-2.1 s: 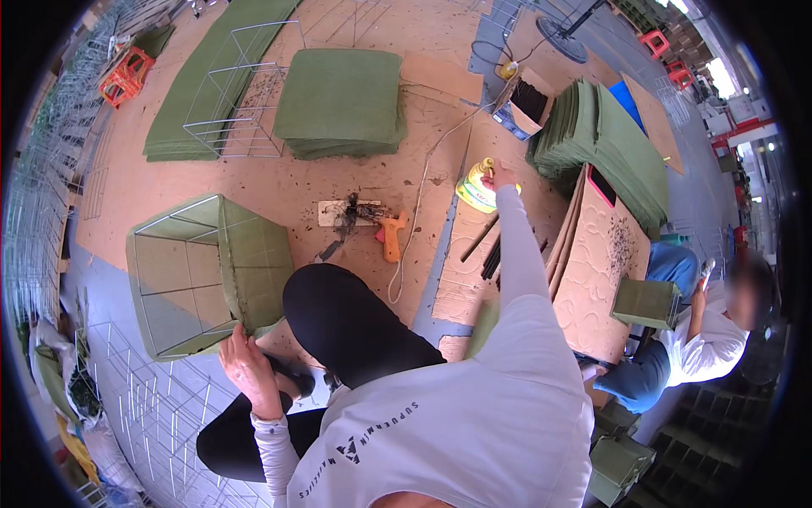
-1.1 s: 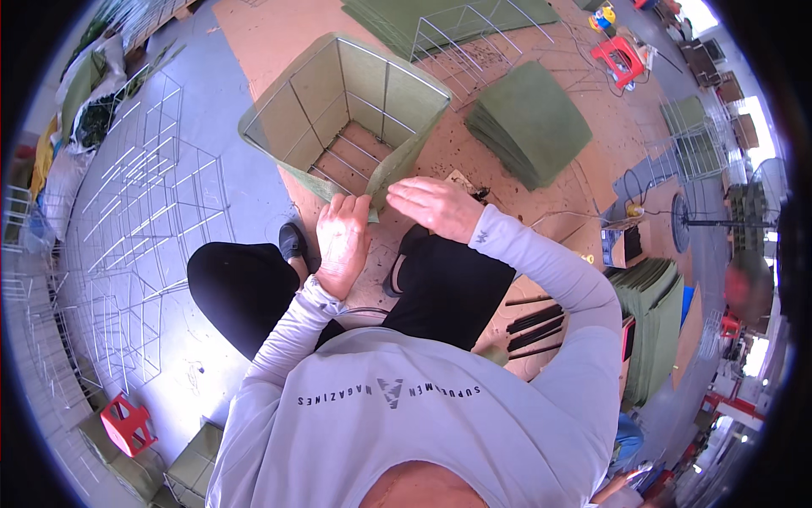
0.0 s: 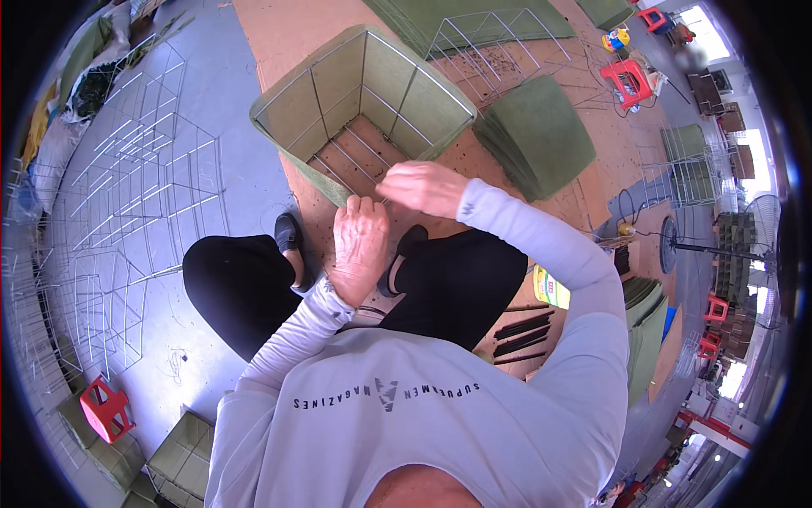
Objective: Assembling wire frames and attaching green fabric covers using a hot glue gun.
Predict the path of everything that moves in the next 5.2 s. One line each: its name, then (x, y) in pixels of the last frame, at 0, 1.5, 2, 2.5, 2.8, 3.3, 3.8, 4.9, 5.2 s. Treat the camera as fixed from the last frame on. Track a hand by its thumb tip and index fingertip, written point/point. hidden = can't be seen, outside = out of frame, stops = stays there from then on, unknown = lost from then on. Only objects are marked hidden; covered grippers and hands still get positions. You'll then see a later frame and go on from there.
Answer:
left hand: (374, 226)/(376, 219) (385, 218)/(387, 213) (384, 220)/(387, 214) (385, 219)/(387, 214) (384, 219)/(387, 215) (390, 209)/(393, 201) (405, 187)/(403, 187) (363, 205)/(371, 195) (390, 194)/(390, 190)
right hand: (403, 199)/(398, 194) (452, 168)/(438, 154) (442, 166)/(443, 165) (440, 169)/(431, 163) (429, 184)/(420, 177) (432, 169)/(430, 168) (427, 203)/(422, 188) (389, 213)/(390, 209) (407, 203)/(409, 198)

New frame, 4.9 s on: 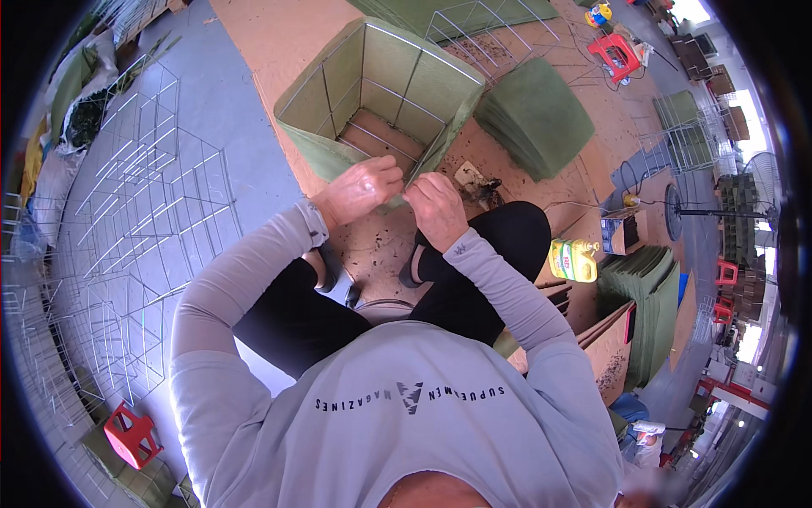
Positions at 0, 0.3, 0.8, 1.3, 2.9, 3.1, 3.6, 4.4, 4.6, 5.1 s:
left hand: (385, 196)/(392, 185) (409, 184)/(409, 179) (378, 174)/(393, 158) (393, 178)/(391, 171) (363, 165)/(364, 152) (357, 150)/(352, 138) (364, 153)/(358, 154) (363, 166)/(369, 153) stops
right hand: (411, 201)/(412, 197) (427, 190)/(428, 185) (423, 189)/(427, 184) (409, 184)/(412, 175) (396, 173)/(397, 170) (384, 157)/(386, 159) (370, 158)/(374, 170) (372, 170)/(377, 169) (373, 172)/(377, 168) (386, 176)/(388, 172)

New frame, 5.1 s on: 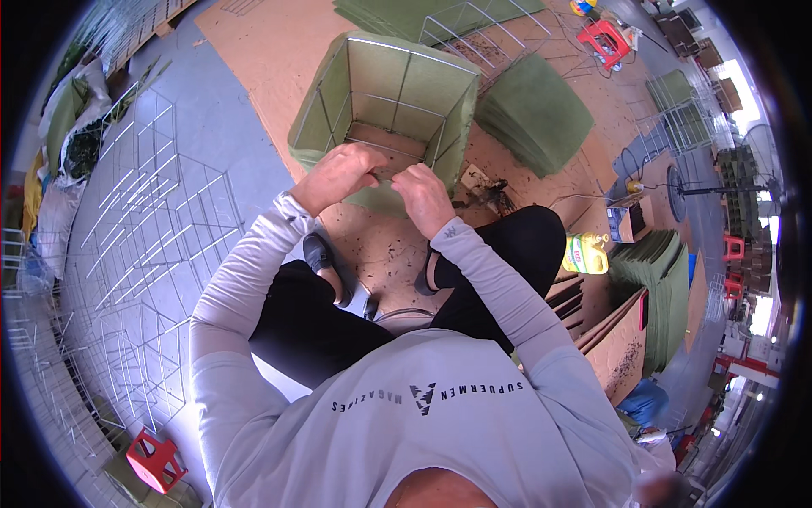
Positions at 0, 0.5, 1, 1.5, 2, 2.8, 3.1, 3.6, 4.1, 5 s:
left hand: (372, 181)/(378, 169) (363, 179)/(358, 166) (362, 178)/(356, 166) (364, 175)/(355, 164) (364, 176)/(355, 163) (350, 171)/(347, 164) (352, 170)/(350, 160) (348, 175)/(344, 165) (362, 172)/(355, 165) (374, 181)/(369, 172)
right hand: (396, 189)/(397, 185) (391, 188)/(401, 188) (373, 185)/(378, 179) (419, 195)/(423, 186) (384, 182)/(391, 179) (381, 187)/(387, 179) (373, 180)/(379, 169) (452, 196)/(449, 189) (458, 164)/(462, 165) (388, 185)/(390, 182)

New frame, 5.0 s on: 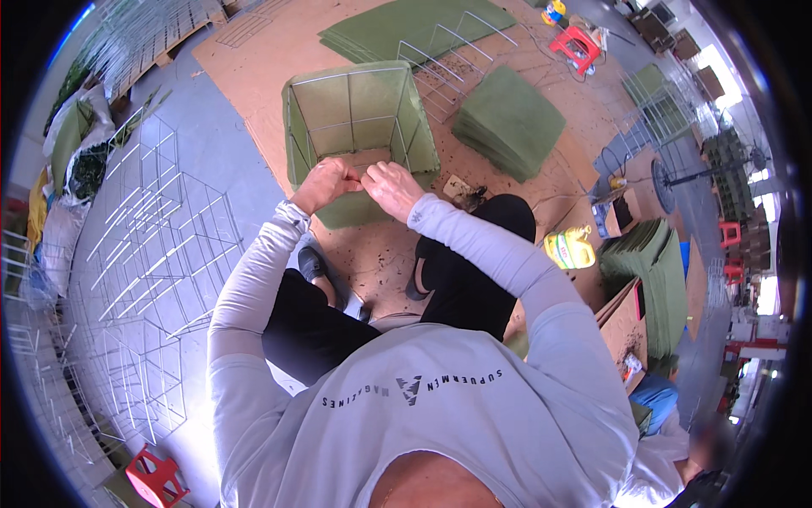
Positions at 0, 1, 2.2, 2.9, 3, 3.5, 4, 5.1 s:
wire frame box with green fabric cover: (359, 140) (363, 129) (366, 130) (368, 136) (371, 135) (359, 135) (371, 122) (372, 127)
orange hot glue gun: hidden hidden hidden hidden hidden hidden (496, 220) (558, 205)
left hand: (359, 186)/(355, 179) (375, 175)/(367, 168) (399, 174)/(390, 169) (372, 163)/(370, 155) (348, 178)/(347, 166) (382, 200)/(380, 189) (389, 201)/(378, 199) (331, 180)/(333, 165)
right hand: (371, 188)/(373, 185) (418, 97)/(432, 98) (439, 155)/(440, 152) (412, 166)/(410, 166) (413, 164)/(411, 163) (430, 142)/(428, 139) (492, 153)/(497, 144) (559, 205)/(555, 193)

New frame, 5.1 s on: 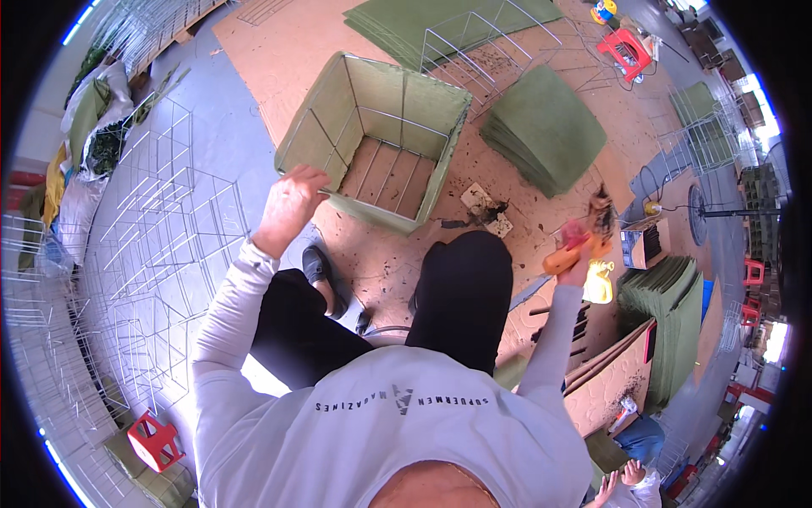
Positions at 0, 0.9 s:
orange hot glue gun: (580, 237) (393, 166)
left hand: (324, 200)/(327, 184) (291, 194)/(299, 186)
right hand: (581, 242)/(579, 224) (378, 191)/(374, 176)

